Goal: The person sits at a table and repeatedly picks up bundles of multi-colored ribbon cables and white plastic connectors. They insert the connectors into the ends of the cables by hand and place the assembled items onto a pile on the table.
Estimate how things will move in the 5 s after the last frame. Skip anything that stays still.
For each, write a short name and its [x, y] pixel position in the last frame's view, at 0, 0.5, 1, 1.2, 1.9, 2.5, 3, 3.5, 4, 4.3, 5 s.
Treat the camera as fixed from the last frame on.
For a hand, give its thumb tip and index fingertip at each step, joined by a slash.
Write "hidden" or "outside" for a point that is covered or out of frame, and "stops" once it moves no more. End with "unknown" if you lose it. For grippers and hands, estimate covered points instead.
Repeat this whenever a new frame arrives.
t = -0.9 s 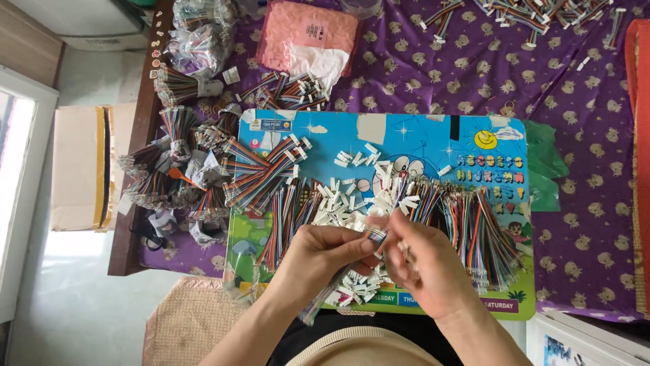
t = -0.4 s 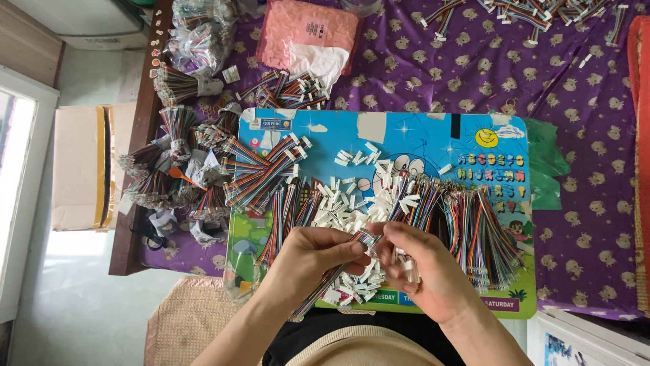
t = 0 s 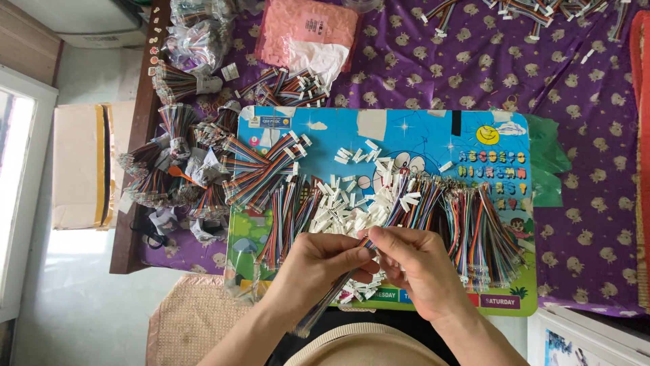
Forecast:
multi-colored ribbon cable: [335, 287] [330, 293] [327, 290] [322, 292] [314, 286] [311, 282] [311, 281] [311, 277] [312, 273] [316, 270] [315, 262]
white plastic connector: hidden hidden hidden [376, 262] [378, 268] [377, 265] [375, 264] [374, 259] [368, 259] [367, 254] [365, 247]
handful of white plastic connectors: [406, 268] [404, 274] [410, 280] [415, 281] [423, 273] [419, 262] [417, 257] [411, 257] [403, 256] [400, 254] [401, 247]
left hand: [371, 255]/[381, 254] [367, 272]/[374, 277] [366, 266]/[374, 272] [363, 276]/[366, 285] [363, 278]/[360, 289] [362, 275]/[357, 285] [362, 274]/[360, 280] [365, 267]/[361, 278] [354, 263]/[350, 281] [361, 260]/[350, 279] [352, 245]/[348, 266]
right hand: [373, 236]/[367, 242] [375, 244]/[369, 237] [375, 272]/[366, 255] [385, 263]/[376, 255] [385, 270]/[377, 261] [385, 272]/[379, 260] [379, 267]/[375, 258] [372, 266]/[372, 259] [369, 263]/[366, 257] [365, 262]/[362, 255] [368, 252]/[364, 244]

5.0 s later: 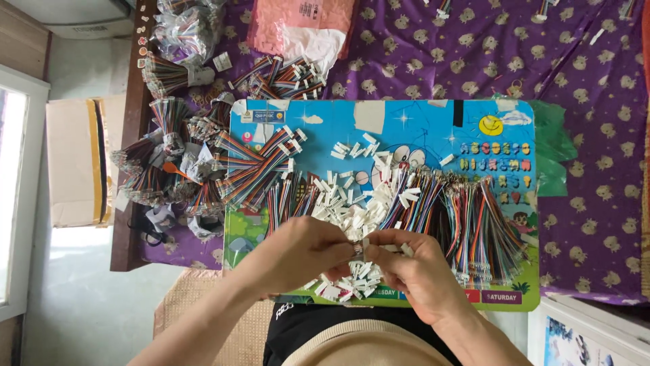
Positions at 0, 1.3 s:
multi-colored ribbon cable: [313, 266] [346, 214]
white plastic connector: [366, 249] [355, 264]
left hand: [351, 250]/[347, 271] [355, 265]/[369, 260]
right hand: [368, 255]/[364, 246] [363, 268]/[366, 273]

